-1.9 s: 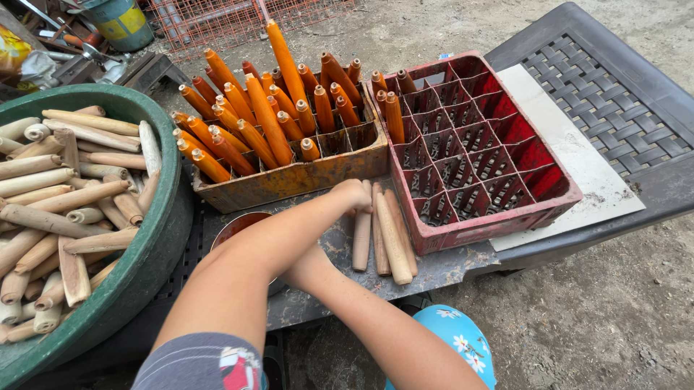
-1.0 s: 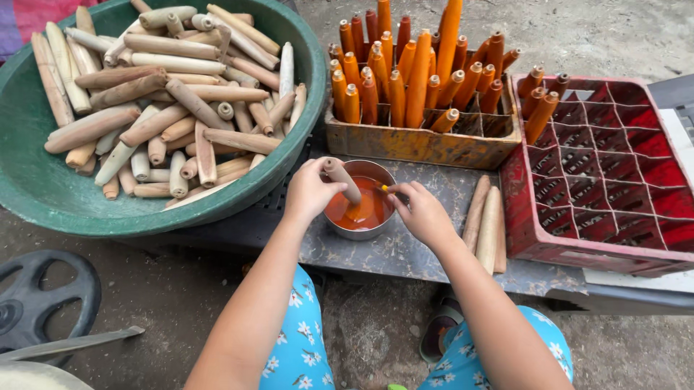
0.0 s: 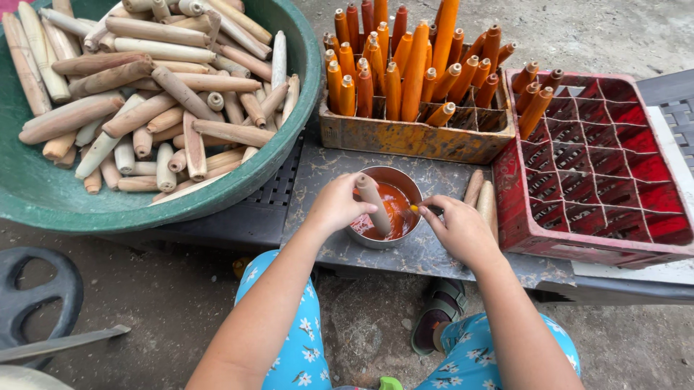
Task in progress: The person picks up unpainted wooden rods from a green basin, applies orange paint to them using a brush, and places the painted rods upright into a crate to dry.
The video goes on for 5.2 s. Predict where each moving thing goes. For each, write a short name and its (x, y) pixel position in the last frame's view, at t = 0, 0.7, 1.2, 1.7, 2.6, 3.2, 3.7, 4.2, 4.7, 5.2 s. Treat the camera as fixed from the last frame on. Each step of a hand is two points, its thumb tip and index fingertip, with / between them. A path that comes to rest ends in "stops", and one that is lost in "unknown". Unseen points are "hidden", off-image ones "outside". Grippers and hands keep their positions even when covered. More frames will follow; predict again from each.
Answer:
wooden rod: (373, 204) (365, 190) stops
yellow-handled paintbrush: (413, 209) (400, 199) (426, 175) (419, 196) (419, 194) (410, 192) (409, 203) (415, 180) (415, 191) (413, 208)
left hand: (374, 212)/(372, 187) (367, 178)/(357, 169) (357, 176)/(354, 161) (343, 168)/(340, 156) (343, 164)/(340, 161) (351, 164)/(350, 156) (352, 166)/(352, 155) (352, 165)/(353, 160) (352, 165)/(352, 158) (345, 161)/(351, 154)
right hand: (420, 211)/(422, 205) (408, 205)/(409, 200) (464, 170)/(446, 173) (442, 180)/(434, 188) (433, 182)/(434, 189) (430, 181)/(424, 186) (423, 190)/(424, 195) (453, 173)/(437, 177) (445, 179)/(433, 184) (419, 191)/(426, 195)

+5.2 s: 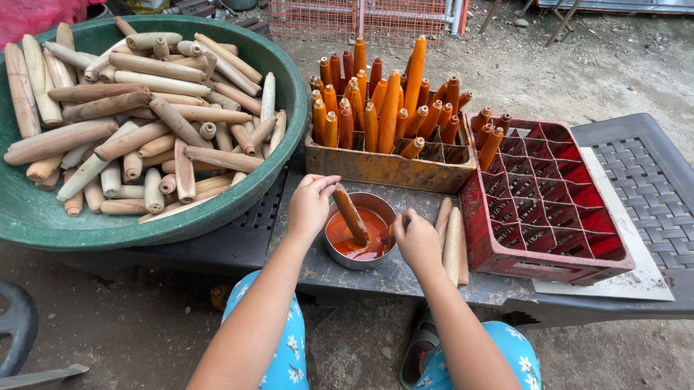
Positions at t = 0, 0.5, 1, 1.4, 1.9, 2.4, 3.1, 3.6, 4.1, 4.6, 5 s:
yellow-handled paintbrush: (393, 230) (395, 215) (405, 228) (398, 223) (389, 219) (408, 201) (398, 206) (403, 199) (397, 221) (393, 214) (397, 222)
right hand: (398, 214)/(403, 218) (420, 205)/(411, 211) (414, 212)/(416, 217) (411, 209)/(410, 215) (396, 214)/(399, 213) (444, 197)/(427, 198) (430, 200)/(416, 202) (438, 196)/(423, 198) (412, 208)/(407, 215) (417, 201)/(408, 206) (403, 213)/(406, 215)

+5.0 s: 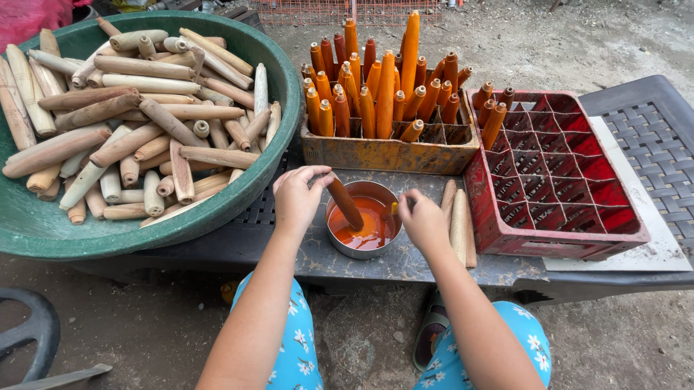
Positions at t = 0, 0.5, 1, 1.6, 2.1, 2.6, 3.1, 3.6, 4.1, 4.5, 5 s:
yellow-handled paintbrush: (394, 208) (390, 197) (403, 190) (400, 195) (398, 189) (387, 214) (394, 199) (386, 213) (388, 205) (395, 190) (395, 193)
left hand: (331, 178)/(328, 172) (327, 182)/(327, 177) (331, 180)/(327, 175) (333, 182)/(331, 175) (335, 183)/(326, 178) (330, 184)/(328, 177) (324, 182)/(328, 176) (314, 183)/(317, 177) (319, 184)/(326, 170) (327, 184)/(333, 173) (334, 186)/(335, 162)
right hand: (399, 199)/(403, 200) (409, 185)/(401, 190) (428, 178)/(417, 183) (425, 183)/(415, 188) (430, 180)/(417, 185) (396, 201)/(399, 204) (423, 189)/(412, 194) (395, 206)/(398, 209) (408, 192)/(400, 197) (431, 185)/(415, 188) (429, 184)/(415, 189)

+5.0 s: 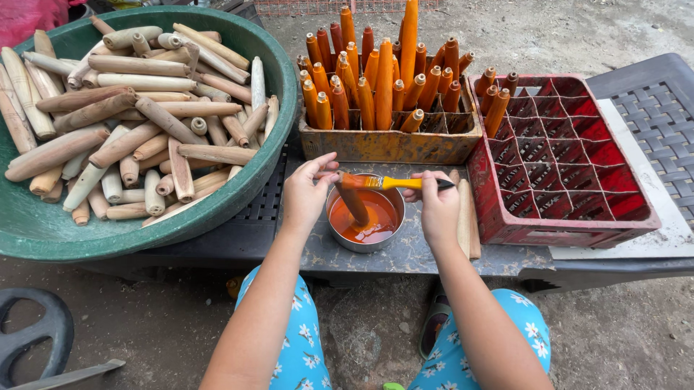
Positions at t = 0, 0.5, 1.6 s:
yellow-handled paintbrush: (395, 183) (402, 184) (396, 198)
left hand: (333, 177)/(333, 153) (345, 181)/(347, 156) (340, 176)/(338, 169)
right hand: (428, 174)/(415, 179) (428, 173)/(418, 178) (408, 190)/(410, 193)

